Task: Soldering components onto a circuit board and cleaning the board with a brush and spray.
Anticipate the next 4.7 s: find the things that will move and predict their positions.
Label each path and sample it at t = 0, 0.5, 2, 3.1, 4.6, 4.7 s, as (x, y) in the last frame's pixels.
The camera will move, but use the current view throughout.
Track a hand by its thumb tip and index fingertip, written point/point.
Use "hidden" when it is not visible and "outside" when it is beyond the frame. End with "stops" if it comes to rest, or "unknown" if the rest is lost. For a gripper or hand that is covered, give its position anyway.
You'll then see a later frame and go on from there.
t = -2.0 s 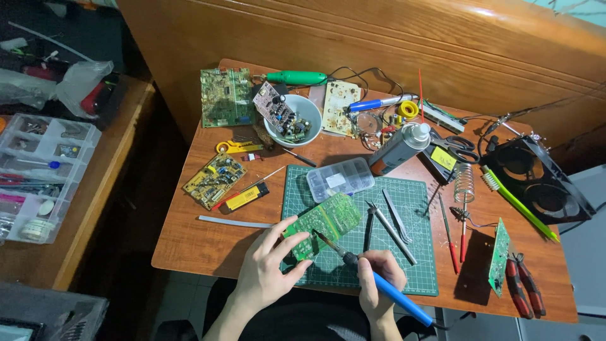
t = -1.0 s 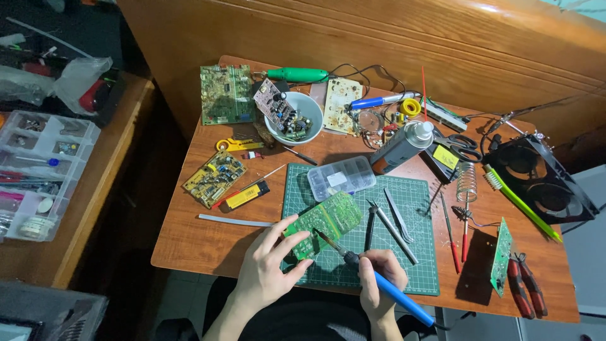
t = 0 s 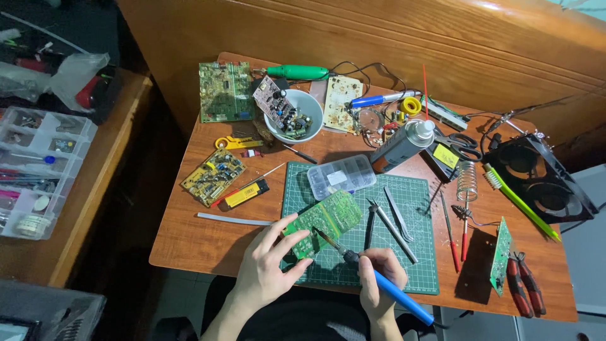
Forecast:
right hand: (364, 257)/(360, 259) (365, 258)/(361, 259) (377, 262)/(370, 264) (372, 266)/(366, 269) (378, 266)/(369, 269) (376, 264)/(371, 274)

